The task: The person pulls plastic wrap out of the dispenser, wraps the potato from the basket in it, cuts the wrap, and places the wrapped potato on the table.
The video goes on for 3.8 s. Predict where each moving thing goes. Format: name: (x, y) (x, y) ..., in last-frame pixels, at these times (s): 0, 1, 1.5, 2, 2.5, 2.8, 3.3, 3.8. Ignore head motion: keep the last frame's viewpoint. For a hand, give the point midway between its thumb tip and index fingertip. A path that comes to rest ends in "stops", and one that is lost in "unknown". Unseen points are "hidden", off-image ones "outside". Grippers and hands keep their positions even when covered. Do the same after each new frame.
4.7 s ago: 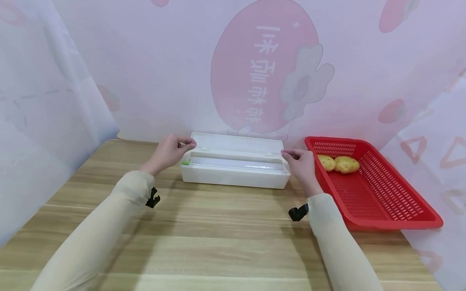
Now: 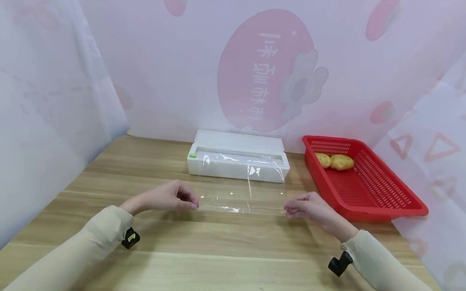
clear plastic wrap sheet: (240, 190) (239, 202) stops
left hand: (188, 207) (186, 217) (192, 217) (194, 211) stops
right hand: (276, 205) (272, 227) (272, 231) (274, 231) (274, 231) (274, 231) (279, 207) (296, 168)

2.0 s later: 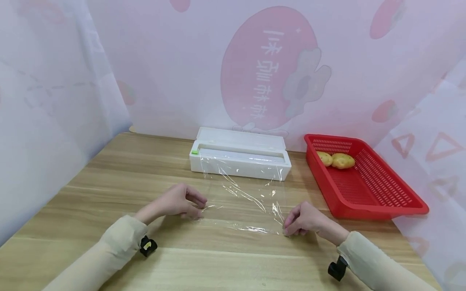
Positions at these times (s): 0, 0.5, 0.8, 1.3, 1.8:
right hand: (276, 228) (276, 228) (276, 229) (281, 204) (299, 166)

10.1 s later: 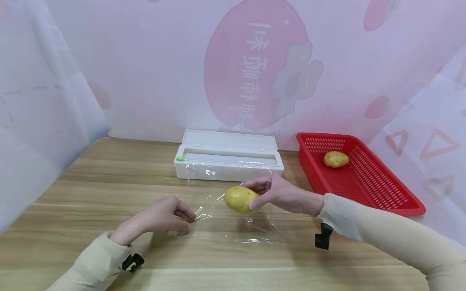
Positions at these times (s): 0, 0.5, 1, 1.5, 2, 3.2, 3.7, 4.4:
clear plastic wrap sheet: (222, 194) (225, 193) (226, 196) (226, 198) (227, 199) stops
yellow potato: (242, 200) (236, 212) (235, 218) (234, 221) (232, 225) (225, 228) (226, 240) (226, 234)
left hand: (186, 223) (186, 223) (186, 223) (186, 224) (185, 224) (188, 214) (207, 232) (207, 233)
right hand: (236, 196) (229, 208) (228, 214) (227, 216) (225, 219) (225, 220) (228, 227) (224, 227)

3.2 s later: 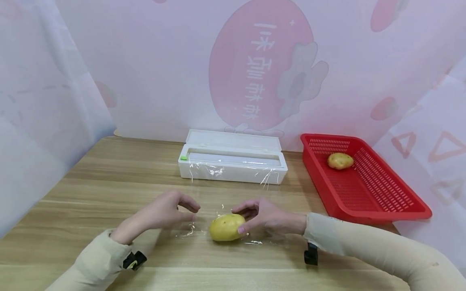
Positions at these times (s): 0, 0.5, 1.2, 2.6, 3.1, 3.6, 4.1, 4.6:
yellow potato: (228, 228) (229, 239) (228, 234) (229, 224) (229, 224) (229, 224) (228, 222) (228, 219)
left hand: (191, 213) (210, 231) (210, 233) (191, 237) (190, 238) (189, 238) (197, 226) (200, 216)
right hand: (228, 220) (231, 227) (227, 227) (230, 218) (230, 218) (229, 217) (229, 210) (227, 221)

